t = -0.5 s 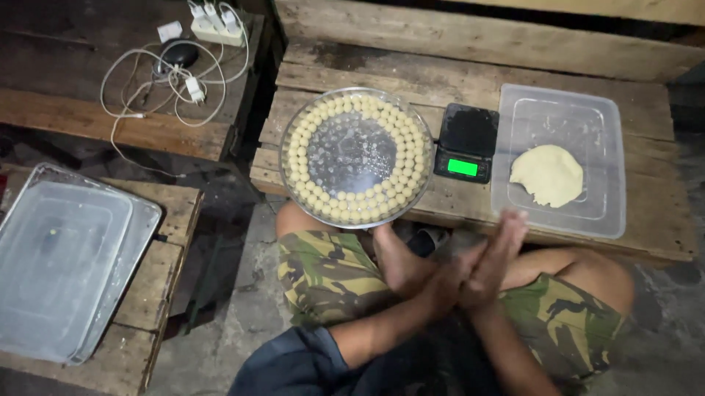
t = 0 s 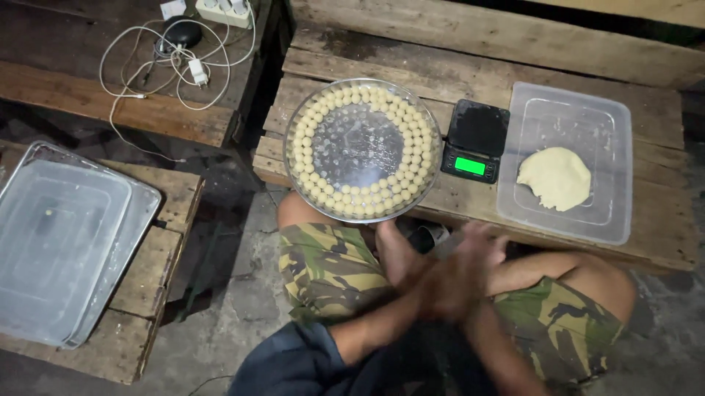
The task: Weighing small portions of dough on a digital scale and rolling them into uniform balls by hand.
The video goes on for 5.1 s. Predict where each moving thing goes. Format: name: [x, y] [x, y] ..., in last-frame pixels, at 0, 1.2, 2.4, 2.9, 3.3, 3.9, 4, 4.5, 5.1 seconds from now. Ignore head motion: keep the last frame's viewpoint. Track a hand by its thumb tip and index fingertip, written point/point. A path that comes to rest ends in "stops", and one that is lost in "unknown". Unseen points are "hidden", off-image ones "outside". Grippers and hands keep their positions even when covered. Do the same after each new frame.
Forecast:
small piece of dough: hidden hidden hidden hidden hidden [567, 216] [565, 219] [506, 244] [457, 247]
left hand: [452, 295]/[461, 253] [337, 174]/[331, 166] [492, 242]/[494, 231] [541, 219]/[551, 208] [543, 218]/[555, 205] [540, 218]/[552, 205] [541, 218]/[552, 205] [510, 252]/[521, 232] [449, 242]/[453, 241]
right hand: [458, 259]/[510, 215] [498, 232]/[520, 210] [557, 212]/[591, 196] [568, 203]/[579, 201] [569, 203]/[583, 197] [570, 217]/[575, 213] [572, 220]/[578, 216] [516, 247]/[521, 240] [458, 250]/[458, 243]

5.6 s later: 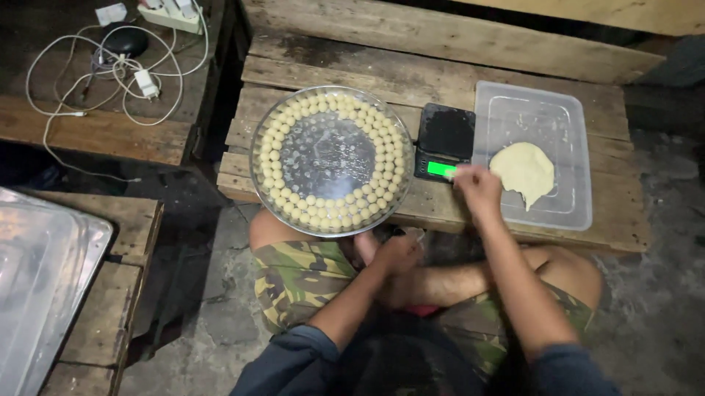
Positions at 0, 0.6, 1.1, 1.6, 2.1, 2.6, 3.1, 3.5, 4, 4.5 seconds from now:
small piece of dough: [451, 174] [450, 131] stops
tiny pinch of dough: hidden hidden hidden [534, 198] [482, 152] hidden hidden hidden hidden hidden
left hand: [421, 252]/[420, 239] [421, 266]/[414, 267] [423, 264]/[419, 264] [427, 264]/[420, 259] [419, 266]/[413, 267] [417, 268]/[416, 266] [421, 268]/[417, 269] [426, 265]/[420, 263] [422, 267]/[419, 262] [412, 267]/[410, 270]
right hand: [456, 176]/[457, 180] [503, 181]/[510, 173] [535, 202]/[543, 203] [540, 201]/[539, 204] [488, 154]/[484, 156] [470, 130]/[475, 134] [534, 198]/[541, 198] [543, 197]/[545, 201] [559, 184]/[556, 187] [457, 134]/[459, 139]

